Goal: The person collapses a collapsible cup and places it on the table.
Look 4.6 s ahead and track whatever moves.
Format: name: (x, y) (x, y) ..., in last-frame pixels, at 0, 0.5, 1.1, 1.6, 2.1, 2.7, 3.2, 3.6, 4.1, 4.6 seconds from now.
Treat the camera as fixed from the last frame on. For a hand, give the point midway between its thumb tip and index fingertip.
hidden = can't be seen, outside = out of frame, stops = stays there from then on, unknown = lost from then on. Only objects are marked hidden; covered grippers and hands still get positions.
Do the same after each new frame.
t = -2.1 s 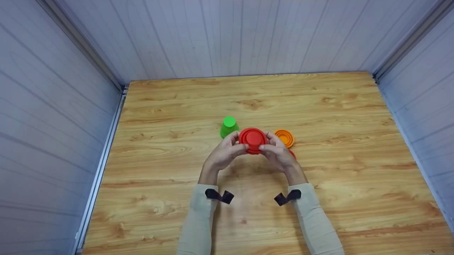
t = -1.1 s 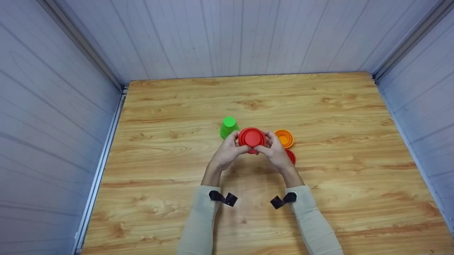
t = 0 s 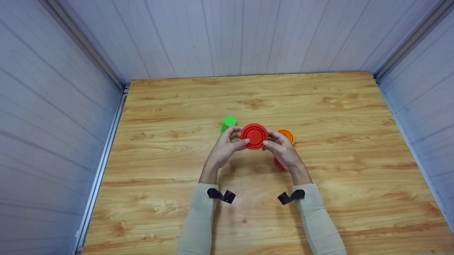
red collapsible cup: (254, 136) (247, 129) (246, 134) (249, 137) (254, 140) stops
left hand: (244, 133) (241, 131) (241, 134) (243, 136) (244, 141) (244, 144) (228, 135) (225, 122) (227, 122) (232, 124)

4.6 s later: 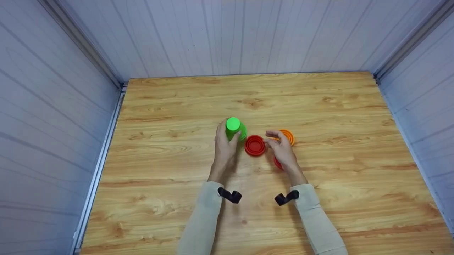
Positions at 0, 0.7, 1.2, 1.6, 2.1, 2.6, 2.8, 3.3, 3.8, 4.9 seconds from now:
green collapsible cup: (236, 129) (253, 138) (255, 149) (255, 153) (255, 149) (255, 146) (252, 143) (255, 140) (256, 137) (254, 134)
left hand: (232, 124) (248, 132) (248, 133) (249, 142) (249, 141) (247, 136) stops
right hand: (265, 134) (261, 132) (260, 138) (257, 143) (258, 143) (258, 138) (258, 139) (261, 138) (261, 134) (257, 135)

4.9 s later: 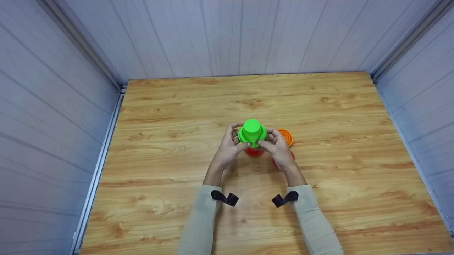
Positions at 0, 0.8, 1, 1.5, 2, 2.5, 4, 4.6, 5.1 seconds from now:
green collapsible cup: (253, 133) (250, 134) (251, 135) (251, 139) (252, 144) (251, 142) stops

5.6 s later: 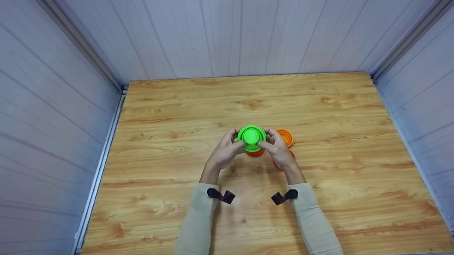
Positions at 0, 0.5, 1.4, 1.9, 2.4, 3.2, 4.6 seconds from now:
green collapsible cup: (252, 138) (251, 138) (249, 136) (250, 134) (251, 136) (240, 135) (223, 139)
left hand: (243, 138) (247, 141) (242, 136) (242, 136) (236, 130) (228, 131) (212, 140)
right hand: (255, 137) (254, 138) (252, 136) (255, 134) (257, 135) (249, 133) (230, 137)

